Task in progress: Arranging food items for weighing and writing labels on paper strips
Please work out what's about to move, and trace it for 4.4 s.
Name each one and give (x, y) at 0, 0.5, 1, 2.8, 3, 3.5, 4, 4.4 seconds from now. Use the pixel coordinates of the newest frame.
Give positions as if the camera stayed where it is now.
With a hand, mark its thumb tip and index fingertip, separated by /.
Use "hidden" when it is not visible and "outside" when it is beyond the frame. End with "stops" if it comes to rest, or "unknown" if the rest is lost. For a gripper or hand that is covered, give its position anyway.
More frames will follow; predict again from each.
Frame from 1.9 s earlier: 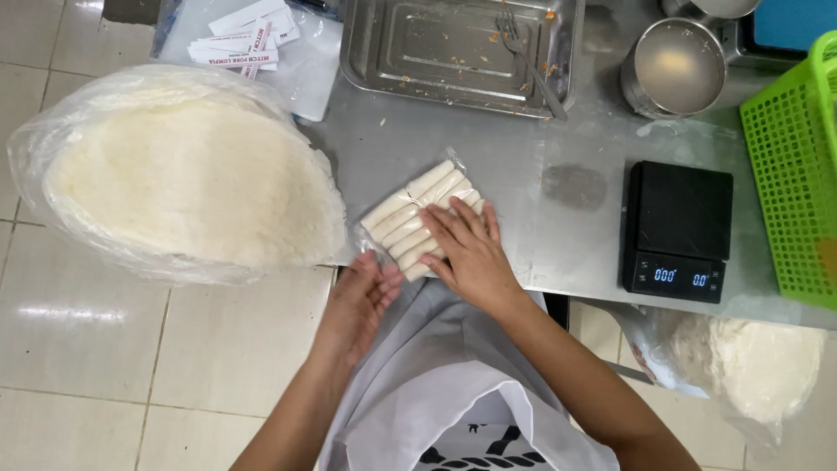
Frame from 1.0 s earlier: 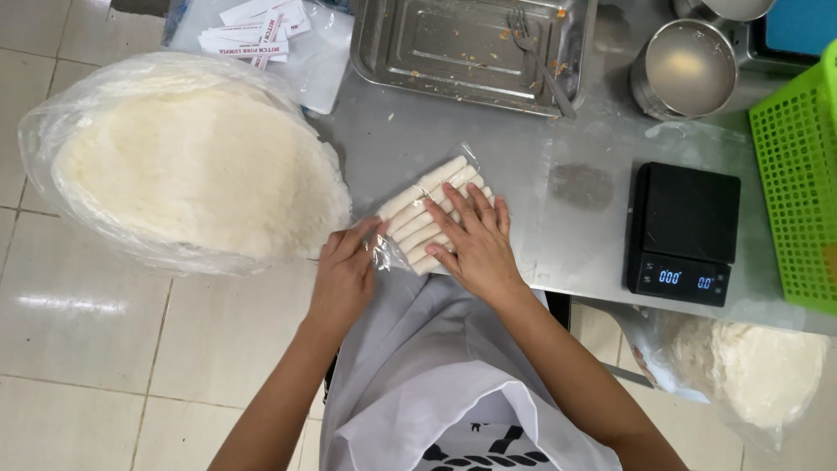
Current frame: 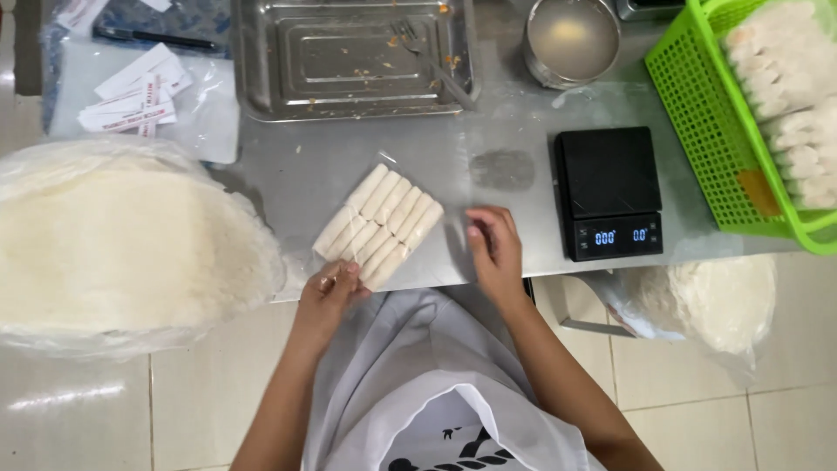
plastic-wrapped pack of spring rolls: (378, 226) (599, 200) (635, 162) (802, 65) hidden hidden hidden hidden
bunch of white paper label strips: (128, 113) (128, 113) (128, 113) (128, 113) (128, 113) (128, 113) (154, 91) (159, 96)
left hand: (352, 263)/(356, 285) (564, 217)/(561, 238) (539, 291)/(530, 302) outside outside (193, 130)/(223, 126) (168, 118)/(132, 81) (156, 123)/(144, 88)
right hand: (473, 227)/(468, 211) (488, 331)/(476, 323) (484, 314)/(488, 322) (510, 289)/(508, 280) (499, 293)/(490, 287) (493, 306)/(481, 301) (488, 303)/(478, 298) (488, 297)/(481, 292)

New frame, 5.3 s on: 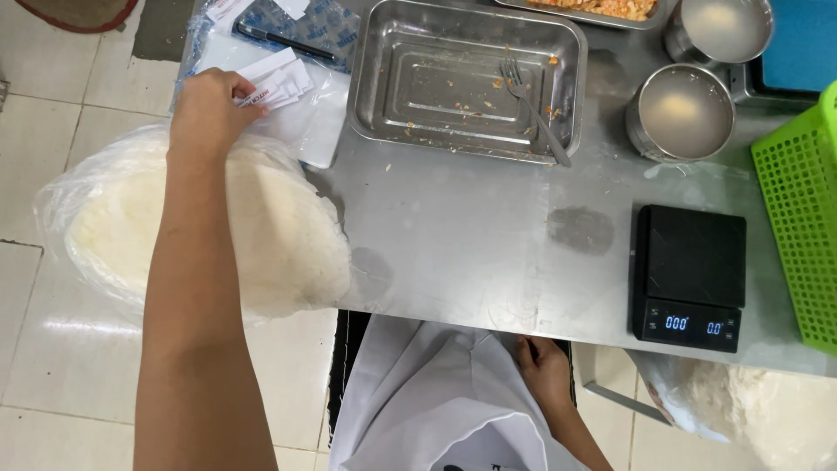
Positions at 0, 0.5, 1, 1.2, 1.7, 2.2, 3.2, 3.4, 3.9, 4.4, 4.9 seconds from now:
bunch of white paper label strips: (265, 89) (226, 26) (500, 257) (505, 274) (501, 286) (517, 285) (517, 285) (518, 289) (522, 294) (523, 284) (519, 289)
left hand: (265, 111)/(251, 96) (240, 53)/(225, 40) (496, 286)/(490, 256) (493, 276)/(483, 254) (487, 260)/(488, 260) (497, 274)/(491, 272) (490, 254)/(461, 243) (502, 276)/(493, 279) (534, 348)/(526, 270) (525, 301)/(513, 267) (484, 255)/(464, 253)
right hand: (523, 341)/(521, 344) (503, 369)/(493, 359) (495, 256)/(477, 240) (496, 263)/(487, 256) (489, 276)/(485, 275) (490, 278)/(496, 271) (496, 281)/(499, 272) (493, 281)/(500, 270) (521, 274)/(512, 266) (509, 275)/(506, 271) (511, 277)/(503, 271)

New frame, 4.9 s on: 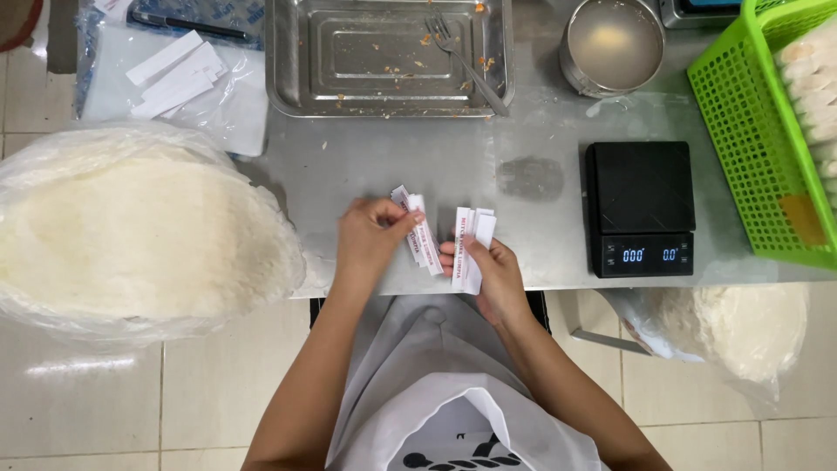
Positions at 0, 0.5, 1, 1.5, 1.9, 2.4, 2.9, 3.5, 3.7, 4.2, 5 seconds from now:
left hand: (427, 220)/(408, 221) (431, 224)/(415, 229) (451, 235)/(436, 240) (435, 221)/(406, 209) (427, 222)/(389, 201) (423, 218)/(396, 195) (468, 243)/(457, 239) (434, 222)/(440, 213) (411, 207)/(422, 191) (434, 236)/(443, 235) (392, 239)/(396, 225)
right hand: (458, 238)/(452, 234) (457, 241)/(453, 232) (448, 249)/(453, 230) (451, 246)/(456, 227) (454, 245)/(461, 224) (470, 241)/(460, 222) (442, 252)/(443, 241) (445, 253)/(447, 246) (446, 252)/(450, 246) (449, 251)/(451, 244) (473, 242)/(468, 236)

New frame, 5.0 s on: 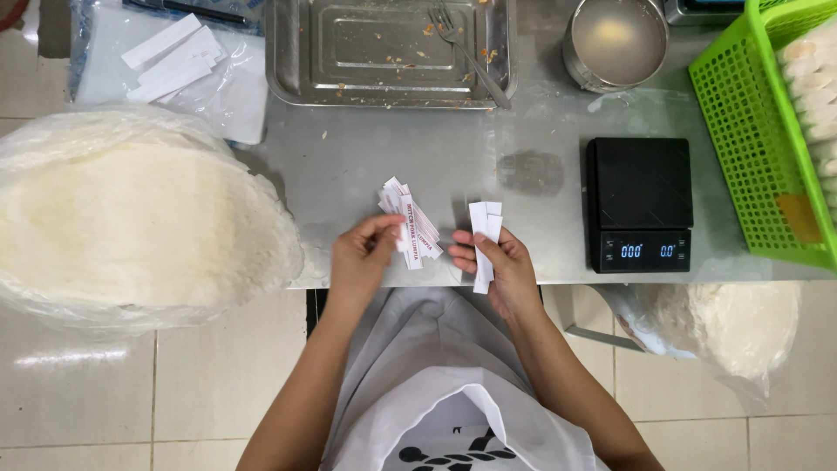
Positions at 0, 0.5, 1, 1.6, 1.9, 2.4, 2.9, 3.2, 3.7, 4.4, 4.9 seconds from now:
bunch of white paper label strips: (485, 243) (484, 245) (476, 247) (380, 262) (337, 203) (214, 107) stops
stack of red-printed paper labels: (411, 224) (411, 224) (410, 234) (394, 224) (395, 220) (395, 220) (395, 220) (395, 220) (394, 238) (405, 250) (405, 247)
black pen: (191, 9) (191, 9) (191, 9) (191, 9) (191, 9) (191, 20) outside (467, 261) (412, 238) (450, 249) (462, 242)
left hand: (393, 230)/(398, 216) (365, 214)/(381, 227) (399, 201)/(430, 178) (387, 267)/(401, 235) (301, 199)/(314, 183) (180, 19)/(192, 30) outside (459, 262)/(468, 242) (380, 244)/(390, 216) (391, 259)/(393, 238) (385, 260)/(388, 241)
right hand: (474, 235)/(469, 229) (477, 236)/(471, 231) (471, 243)/(461, 239) (393, 279)/(369, 219) (394, 270)/(395, 192) (479, 264)/(469, 248) (472, 261)/(465, 244) (446, 273)/(446, 259) (397, 271)/(412, 218) (436, 264)/(431, 233) (449, 260)/(448, 227)

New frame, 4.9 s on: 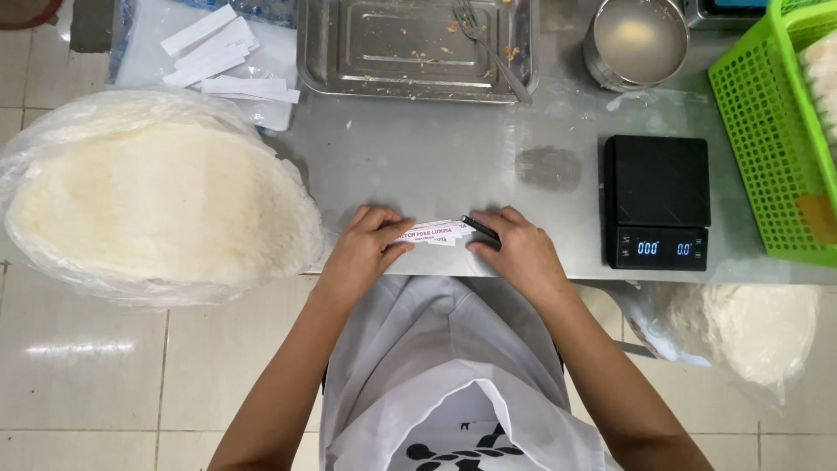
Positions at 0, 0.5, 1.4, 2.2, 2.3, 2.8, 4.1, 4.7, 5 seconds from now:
stack of red-printed paper labels: (430, 233) (429, 236) (431, 267) (452, 180) (454, 186) (450, 186) (442, 203) (452, 205) (454, 206)
black pen: (485, 232) (462, 235) (461, 283) (522, 234) (515, 214) (484, 201) (537, 264) (528, 183) (516, 188)
black pen cap: hidden hidden hidden hidden hidden hidden (480, 286) (446, 221) (445, 222)
left hand: (409, 247)/(412, 228) (418, 247)/(421, 231) (422, 268)/(428, 271) (446, 185)/(450, 185) (446, 190)/(448, 184) (447, 194)/(447, 182) (481, 288)/(470, 296) (456, 217)/(458, 209) (451, 218)/(457, 215)
right hand: (471, 249)/(472, 217) (451, 249)/(445, 223) (446, 280)/(440, 266) (519, 228)/(510, 206) (519, 230)/(513, 207) (486, 232)/(488, 194) (509, 254)/(501, 258) (472, 171)/(488, 181) (470, 182)/(483, 194)

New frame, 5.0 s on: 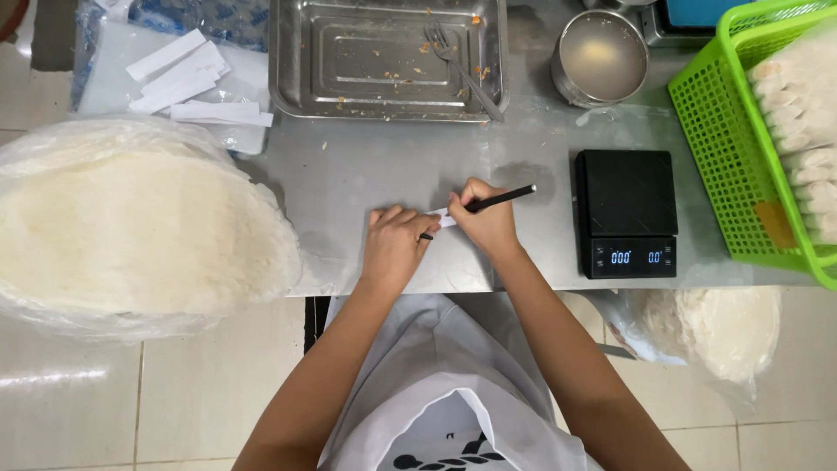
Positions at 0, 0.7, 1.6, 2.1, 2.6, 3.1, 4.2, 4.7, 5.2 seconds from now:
black pen: (494, 200) (489, 198) (523, 193) (502, 194) (489, 198) (488, 197) (520, 192) (493, 190) (489, 191)
black pen cap: (426, 237) (426, 236) (423, 203) (412, 214) (424, 232) (424, 231) (410, 208) (424, 231) (424, 230)
single white paper strip: hidden hidden (432, 212) (370, 205) stops
single white paper strip: hidden hidden hidden hidden hidden hidden (424, 207) (353, 166) (353, 166)
left hand: (432, 232)/(437, 229) (428, 232)/(435, 228) (432, 220)/(425, 213) (418, 215)/(424, 197) (425, 230)/(431, 225) (425, 228)/(431, 225) (415, 213)/(420, 209) (427, 228)/(435, 221) (426, 227)/(434, 223)
right hand: (449, 196)/(463, 207) (449, 197)/(461, 207) (477, 180)/(490, 196) (450, 182)/(467, 189) (447, 192)/(460, 203) (448, 192)/(460, 203) (472, 179)/(483, 191) (449, 186)/(464, 199) (448, 190)/(462, 202)

